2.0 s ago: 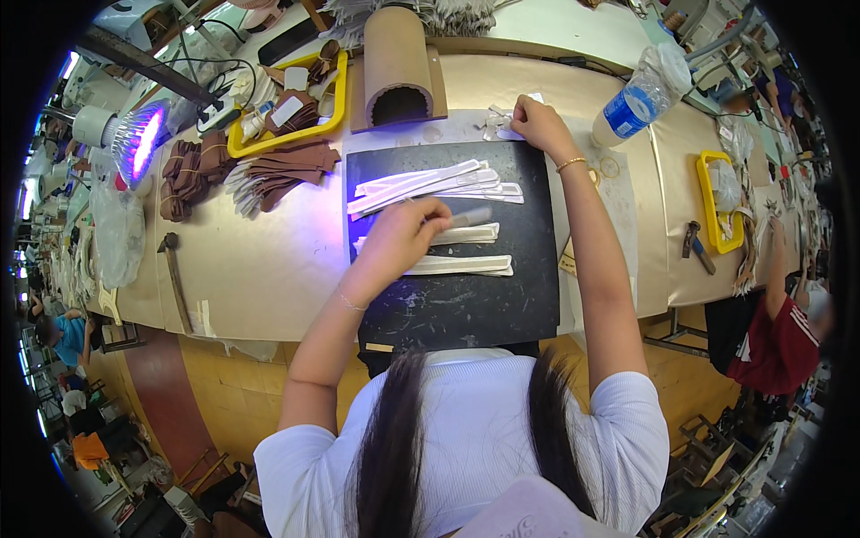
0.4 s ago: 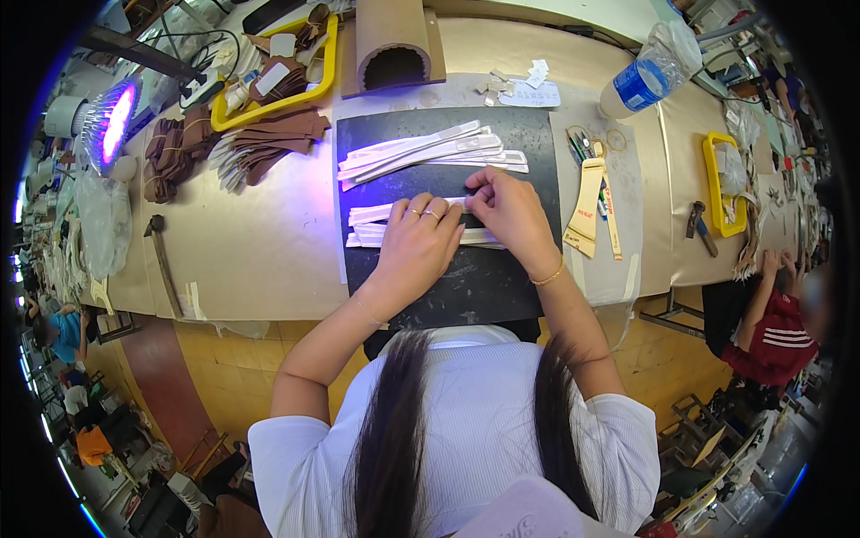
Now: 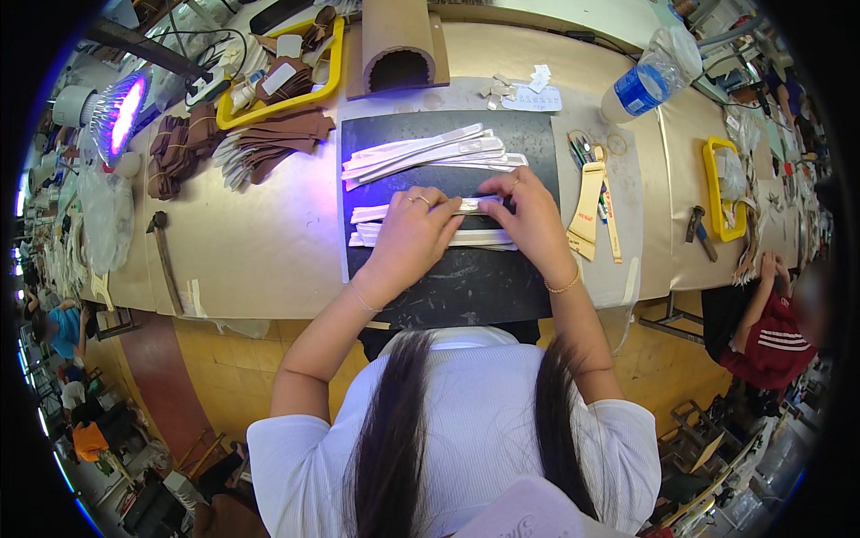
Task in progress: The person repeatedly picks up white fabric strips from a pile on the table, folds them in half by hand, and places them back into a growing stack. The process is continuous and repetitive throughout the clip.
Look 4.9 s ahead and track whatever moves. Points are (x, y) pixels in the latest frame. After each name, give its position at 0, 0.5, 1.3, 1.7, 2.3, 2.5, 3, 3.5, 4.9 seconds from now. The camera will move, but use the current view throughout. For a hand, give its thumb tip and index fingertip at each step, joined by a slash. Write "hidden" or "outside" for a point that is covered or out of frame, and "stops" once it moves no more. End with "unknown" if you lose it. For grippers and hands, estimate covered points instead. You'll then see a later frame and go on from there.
white fabric strip: (425, 207) (425, 209) (428, 203) (417, 163) (408, 146) (408, 146) (408, 146) (408, 146) hidden
white fabric strip: hidden hidden (429, 213) (429, 213) (429, 213) (429, 213) (429, 213) (426, 215) (411, 137)
small adhesive patch: (473, 204) (470, 205) (479, 198) (472, 160) (460, 147) (460, 147) (460, 147) (460, 147) hidden
small adhesive patch: hidden hidden (518, 186) (474, 211) (471, 214) (472, 214) (480, 215) (477, 217) hidden
small adhesive patch: hidden hidden hidden hidden hidden hidden hidden (488, 91) (487, 202)
left hand: (455, 223)/(456, 201) (448, 215)/(448, 201) (441, 206)/(437, 198) (435, 162)/(430, 157) (457, 248)/(459, 236) (457, 248)/(461, 235) (455, 219)/(455, 207) (454, 220)/(452, 213) (439, 157)/(436, 133)
right hand: (485, 206)/(486, 187) (477, 212)/(476, 202) (521, 189)/(522, 183) (482, 210)/(483, 200) (475, 213)/(480, 197) (475, 213)/(483, 198) (528, 147)/(532, 138) (494, 94)/(492, 86) (495, 195)/(499, 196)

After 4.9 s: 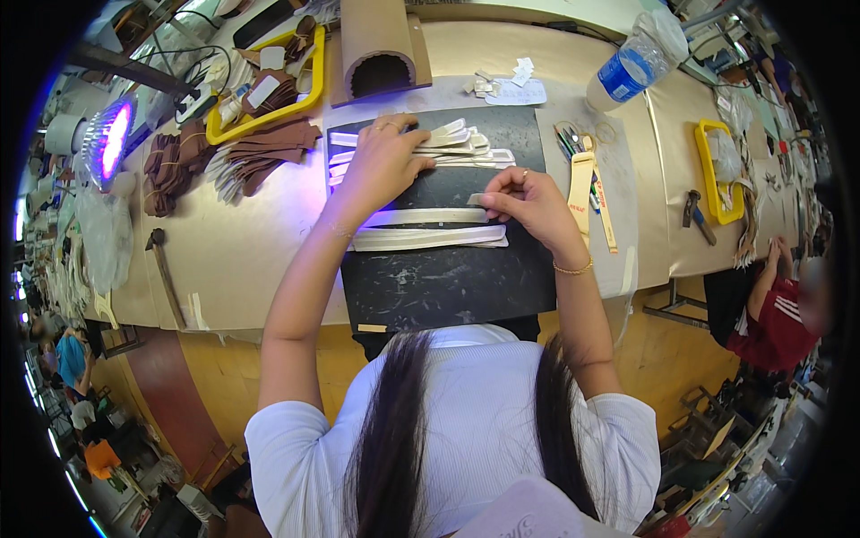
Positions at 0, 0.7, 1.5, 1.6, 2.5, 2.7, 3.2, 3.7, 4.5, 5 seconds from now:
white fabric strip: (417, 215) (417, 215) (417, 215) (414, 217) (413, 166) (403, 140) stops
small adhesive patch: (477, 199) (454, 213) (461, 215) (458, 214) hidden hidden hidden hidden hidden hidden
small adhesive patch: hidden hidden hidden hidden (517, 190) (505, 199) (472, 234) (472, 234) (481, 234) (481, 234)
left hand: (427, 157)/(423, 133) (443, 244)/(438, 229) (442, 230)/(440, 214) (438, 225)/(436, 209) (430, 172)/(425, 163) (422, 149)/(417, 134) (447, 262)/(453, 246) (454, 265)/(464, 240) (454, 245)/(454, 234) (456, 243)/(454, 236)
right hand: (485, 192)/(489, 192) (463, 211)/(467, 202) (474, 217)/(481, 200) (472, 218)/(476, 202) (519, 193)/(520, 185) (511, 201)/(510, 193) (481, 230)/(481, 212) (478, 233)/(481, 214) (502, 91)/(499, 86) (485, 90)/(484, 84)

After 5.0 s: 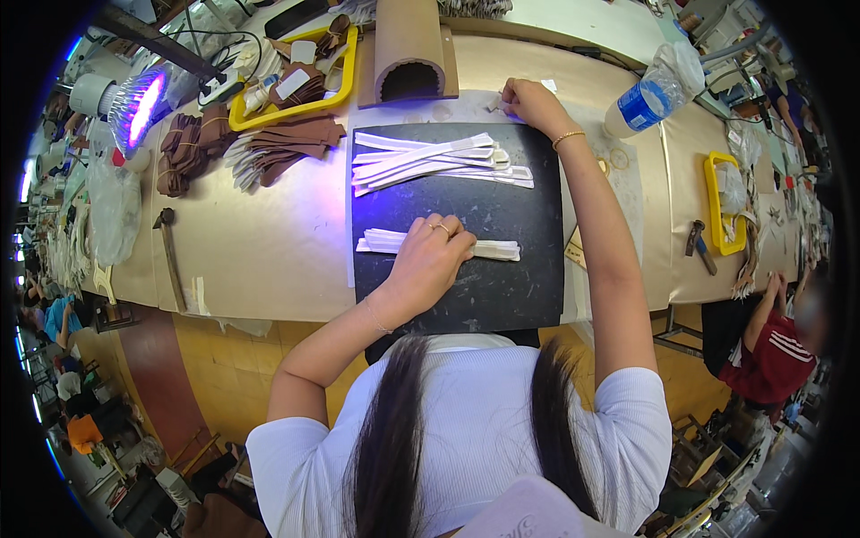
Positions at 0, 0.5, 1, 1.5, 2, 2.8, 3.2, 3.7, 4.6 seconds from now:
white fabric strip: (439, 245) (443, 247) (423, 160) stops
small adhesive patch: hidden hidden hidden hidden (495, 105) (489, 236) (484, 243) (482, 245) (494, 247)
small folded adhesive patch sheet: hidden (510, 108) (528, 139) hidden hidden (533, 139) stops
left hand: (468, 254)/(467, 246) (460, 250)/(457, 243) (462, 157)/(455, 141) (471, 238)/(468, 220) (477, 263)/(475, 247) (464, 275)/(469, 255) (464, 276)/(467, 258) (465, 275)/(473, 246) (468, 254)/(466, 246)
right hand: (507, 108)/(507, 101) (514, 110)/(515, 105) (533, 137)/(539, 130) (485, 99)/(506, 94) (495, 102)/(498, 102) (495, 234)/(494, 225) (485, 240)/(488, 225) (485, 241)/(490, 219) (540, 146)/(541, 136)

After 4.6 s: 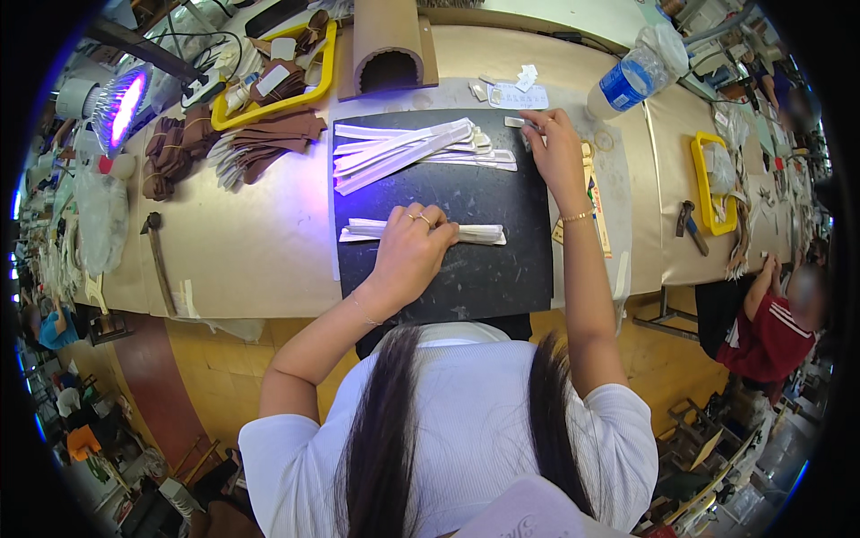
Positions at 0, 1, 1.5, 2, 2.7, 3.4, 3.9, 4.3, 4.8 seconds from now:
white fabric strip: (425, 230) (392, 147) stops
small folded adhesive patch sheet: (516, 122) (493, 164) (479, 187) (478, 183) (446, 247) hidden hidden hidden hidden
small adhesive patch: hidden hidden hidden hidden (482, 222) (464, 232) (465, 231) (467, 232) hidden
left hand: (453, 241)/(452, 233) (471, 184)/(474, 165) (465, 189)/(473, 175) (469, 187)/(475, 179) (440, 247)/(436, 240) (444, 275)/(447, 264) (443, 278)/(450, 266) (442, 276)/(450, 266) (445, 271)/(444, 264)
right hand: (522, 131)/(523, 120) (503, 171)/(509, 166) (481, 200)/(485, 183) (481, 198)/(484, 185) (491, 223)/(488, 208) (468, 228)/(471, 211) (469, 225)/(474, 208) (476, 226)/(485, 207) (476, 239)/(477, 224)

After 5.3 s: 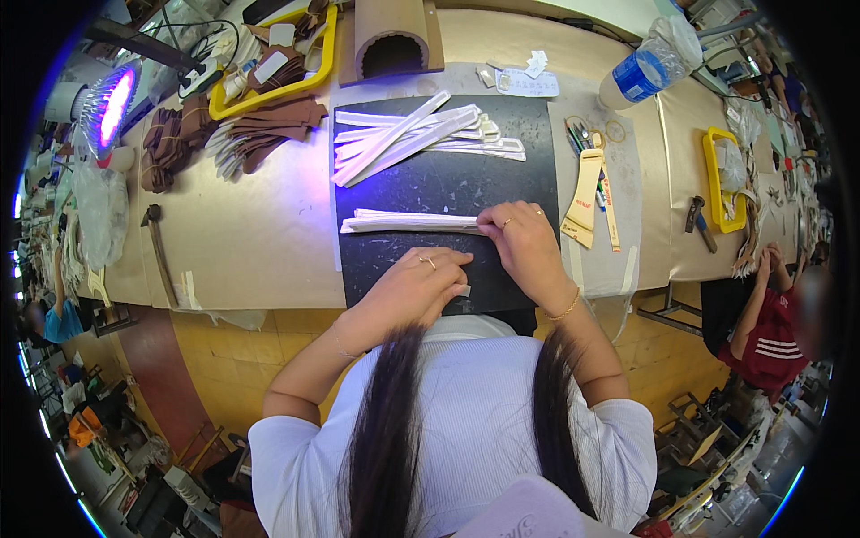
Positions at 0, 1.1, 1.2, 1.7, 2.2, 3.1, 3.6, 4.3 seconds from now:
white fabric strip: (429, 219) (401, 142) stops
small folded adhesive patch sheet: (462, 291) (445, 231) (448, 225) (456, 199) (458, 200) (454, 220) (467, 225) (449, 258)
left hand: (462, 292)/(457, 281) (430, 225)/(438, 221) (430, 218)/(438, 214) (450, 230)/(457, 199) (450, 230)/(459, 203) (432, 211)/(441, 218) (445, 225)/(454, 217) (444, 262)/(441, 253)
right hand: (485, 228)/(486, 224) (464, 208)/(462, 199) (466, 228)/(466, 218) (463, 214)/(466, 204) (468, 212)/(471, 207) (476, 220)/(475, 223) (463, 236)/(471, 217) (496, 219)/(497, 217)

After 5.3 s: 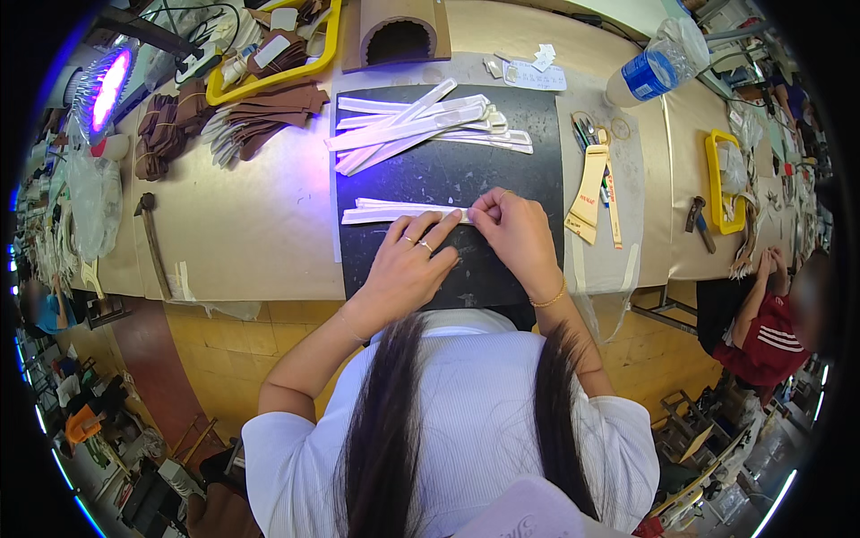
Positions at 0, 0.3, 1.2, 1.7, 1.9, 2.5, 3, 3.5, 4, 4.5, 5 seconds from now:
white fabric strip: (427, 214) (427, 214) (431, 213) (415, 128) stops
small folded adhesive patch sheet: hidden hidden hidden (442, 203) (441, 205) (456, 216) (456, 218) (453, 212) (433, 214) (454, 216) (486, 241)
clear backing film: hidden hidden hidden hidden hidden hidden hidden hidden (531, 213) (620, 296) hidden
left hand: (451, 264)/(445, 257) (453, 266)/(446, 259) (474, 276)/(465, 264) (431, 210)/(438, 198) (426, 212)/(433, 196) (445, 228)/(441, 212) (447, 227)/(442, 213) (452, 224)/(447, 215) (422, 214)/(423, 214) (444, 212)/(446, 194) (468, 239)/(465, 209)
right hand: (477, 211)/(484, 212) (498, 211)/(506, 201) (478, 215)/(477, 206) (472, 102)/(474, 88) (458, 186)/(454, 179) (468, 213)/(461, 209) (467, 215)/(460, 212) (464, 222)/(461, 217) (546, 217)/(546, 221) (617, 303)/(620, 306) (526, 249)/(530, 241)

